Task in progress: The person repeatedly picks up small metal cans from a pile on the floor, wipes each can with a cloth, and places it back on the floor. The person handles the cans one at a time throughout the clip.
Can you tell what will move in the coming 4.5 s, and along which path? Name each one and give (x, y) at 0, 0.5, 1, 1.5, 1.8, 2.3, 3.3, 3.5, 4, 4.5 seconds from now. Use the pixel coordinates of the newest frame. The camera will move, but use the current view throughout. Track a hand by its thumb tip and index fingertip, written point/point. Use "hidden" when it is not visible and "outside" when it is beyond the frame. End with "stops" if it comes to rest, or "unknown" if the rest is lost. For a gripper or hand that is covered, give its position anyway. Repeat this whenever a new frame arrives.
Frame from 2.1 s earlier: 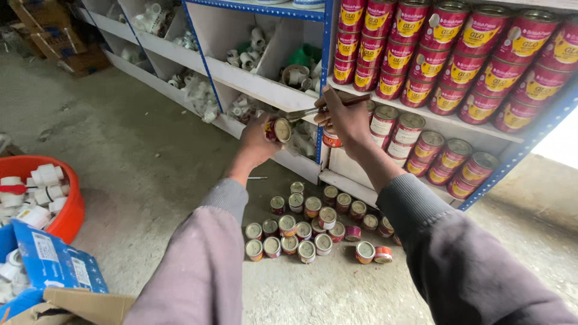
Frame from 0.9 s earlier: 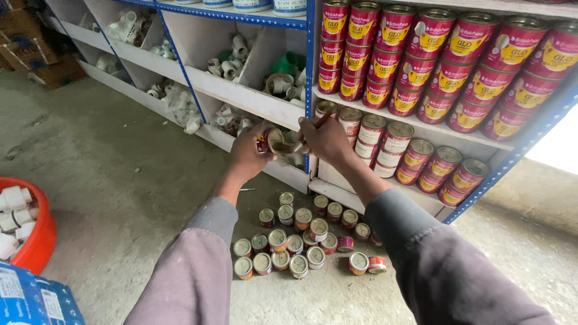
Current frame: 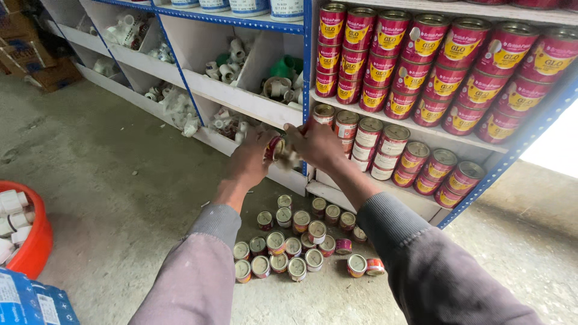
paintbrush with red-brown handle: (296, 139) (296, 137) (300, 134) (299, 131) (301, 127) (298, 134) (297, 139) (311, 118) (313, 126) (312, 123)
small magenta paint can: (274, 149) (273, 148) (276, 148) (275, 147) (270, 143) (278, 147) (278, 147) (275, 146) (273, 143) (267, 136)
left hand: (271, 157)/(275, 131) (270, 159)/(275, 132) (270, 158)/(273, 134) (273, 157)/(270, 131) (274, 153)/(267, 130) (288, 156)/(281, 134) (279, 156)/(275, 131) (275, 157)/(272, 130) (278, 153)/(271, 132) (279, 142)/(266, 123)
right hand: (293, 124)/(291, 145) (286, 131)/(301, 145) (288, 125)/(305, 149) (292, 118)/(289, 139) (290, 121)/(306, 143) (292, 126)/(308, 147) (289, 130)/(298, 149) (313, 105)/(300, 122) (308, 104)/(299, 123) (303, 110)/(300, 128)

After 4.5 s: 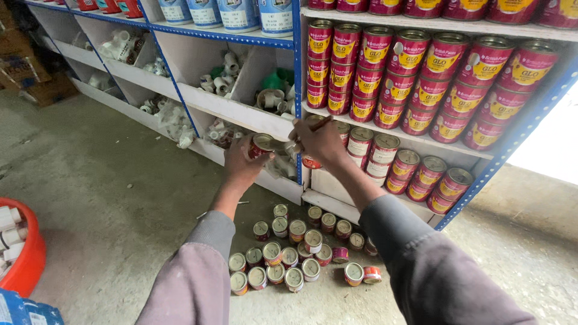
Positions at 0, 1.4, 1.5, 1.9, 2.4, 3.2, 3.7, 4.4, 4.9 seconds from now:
paintbrush with red-brown handle: (303, 134) (295, 125) (296, 127) (286, 139) (292, 122) (291, 127) (292, 139) (293, 130) (302, 159)
left hand: (272, 152)/(259, 134) (250, 134)/(254, 143) (252, 134)/(255, 143) (243, 131)/(249, 140) (241, 131)/(250, 142) (240, 133)/(251, 144) (250, 128)/(255, 139) (245, 129)/(255, 142) (268, 139)/(261, 143)
right hand: (295, 122)/(293, 139) (294, 108)/(285, 122) (292, 109)/(284, 123) (277, 127)/(272, 147) (290, 107)/(278, 128) (288, 109)/(278, 122) (287, 117)/(279, 138) (292, 113)/(281, 128) (297, 149)/(296, 166)

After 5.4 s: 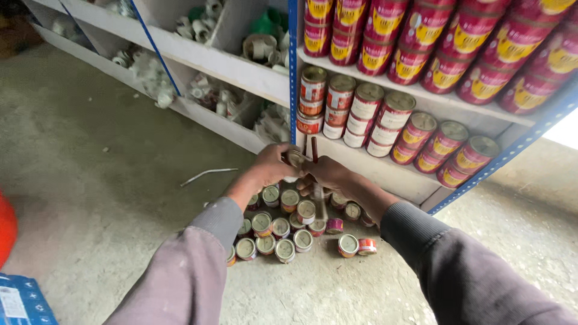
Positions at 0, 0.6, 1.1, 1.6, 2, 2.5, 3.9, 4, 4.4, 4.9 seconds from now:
paintbrush with red-brown handle: (317, 176) (348, 193) (326, 180) (324, 179) (321, 179) (324, 181) (305, 179) (303, 179) (316, 116) (292, 91)
small magenta paint can: (294, 160) (327, 179) (305, 161) stops
small magenta paint can: (306, 212) (306, 212) (306, 212) (306, 212) (306, 212) (306, 212) (303, 207) (296, 189) (255, 104) (235, 126)
left hand: (305, 171)/(297, 149) (320, 186)/(316, 173) (304, 170)/(300, 157) (299, 173)/(298, 156) (299, 171)/(298, 153) (305, 173)/(301, 152) (284, 214)/(283, 202) (287, 204)/(283, 180) (273, 124)/(259, 96) (247, 144)/(241, 113)
right hand: (296, 157)/(295, 182) (336, 188)/(336, 191) (317, 169)/(316, 174) (311, 170)/(313, 167) (305, 170)/(308, 165) (307, 172)/(312, 167) (301, 219)/(313, 205) (294, 200)/(309, 190) (281, 86)/(289, 101) (297, 67)/(291, 90)

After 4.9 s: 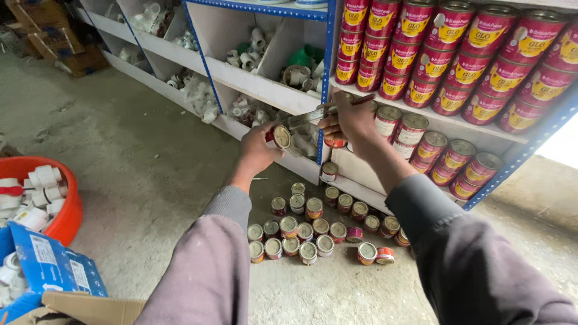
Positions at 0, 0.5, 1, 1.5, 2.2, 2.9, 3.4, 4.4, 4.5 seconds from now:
paintbrush with red-brown handle: (327, 110) (318, 114) (317, 113) (311, 123) (315, 114) (319, 113) (319, 113) (323, 109) (317, 115)
left hand: (286, 152)/(281, 127) (281, 154)/(279, 127) (273, 145)/(281, 121) (274, 148)/(283, 129) (274, 148)/(282, 124) (275, 147)/(283, 124) (279, 142)/(281, 118) (296, 142)/(285, 120) (299, 141)/(290, 120)
right hand: (332, 92)/(325, 110) (318, 97)/(313, 118) (307, 99)/(314, 127) (304, 99)/(301, 123) (301, 106)/(307, 129) (305, 116)/(317, 139) (314, 95)/(305, 119) (324, 86)/(315, 114) (308, 108)/(300, 126)

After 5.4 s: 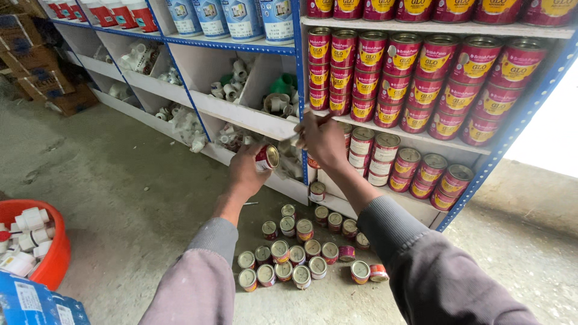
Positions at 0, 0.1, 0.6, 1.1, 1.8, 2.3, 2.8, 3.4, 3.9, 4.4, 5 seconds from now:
paintbrush with red-brown handle: (305, 131) (305, 131) (299, 129) (306, 130) (307, 137) (308, 128) (301, 127) (298, 140) (291, 138) (293, 135) (285, 150)
small magenta paint can: (266, 158) (268, 157) (270, 157) (268, 155) (264, 156) (263, 156) (260, 151) (249, 147) (242, 146) (248, 148) (250, 151)
left hand: (268, 168)/(265, 145) (271, 167)/(268, 145) (274, 167)/(269, 141) (271, 166)/(268, 140) (274, 166)/(265, 145) (276, 162)/(262, 147) (266, 144)/(255, 146) (245, 139)/(249, 143) (236, 138)/(244, 148) (238, 136)/(246, 149) (242, 138)/(248, 148)
right hand: (297, 119)/(295, 143) (311, 111)/(297, 129) (301, 110)/(288, 125) (305, 115)/(291, 135) (297, 126)/(299, 148) (309, 115)/(297, 129) (307, 107)/(289, 124) (290, 123)/(283, 147) (286, 132)/(277, 144) (281, 133)/(276, 143) (277, 140)/(272, 148)

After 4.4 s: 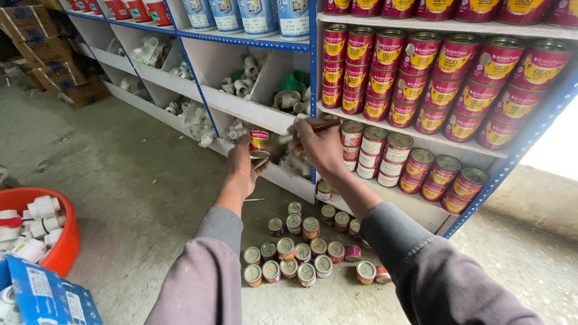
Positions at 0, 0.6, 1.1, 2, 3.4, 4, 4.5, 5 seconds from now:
paintbrush with red-brown handle: (305, 132) (297, 147) (296, 154) (306, 136) (293, 137) (279, 147) (295, 142) (266, 149)
small magenta paint can: (258, 144) (260, 148) (261, 146) (256, 144) (255, 148) (254, 149) (255, 148) (235, 158)
left hand: (250, 132)/(257, 145) (254, 133)/(258, 144) (256, 131)/(260, 144) (250, 130)/(254, 146) (246, 140)/(254, 149) (242, 139)/(252, 153) (247, 137)/(254, 150) (225, 144)/(233, 158)
right hand: (294, 130)/(288, 140) (289, 137)/(284, 145) (291, 135)/(281, 155) (293, 129)/(289, 143) (289, 127)/(283, 131) (270, 142)/(275, 152) (294, 135)/(284, 137) (252, 141)/(248, 154)

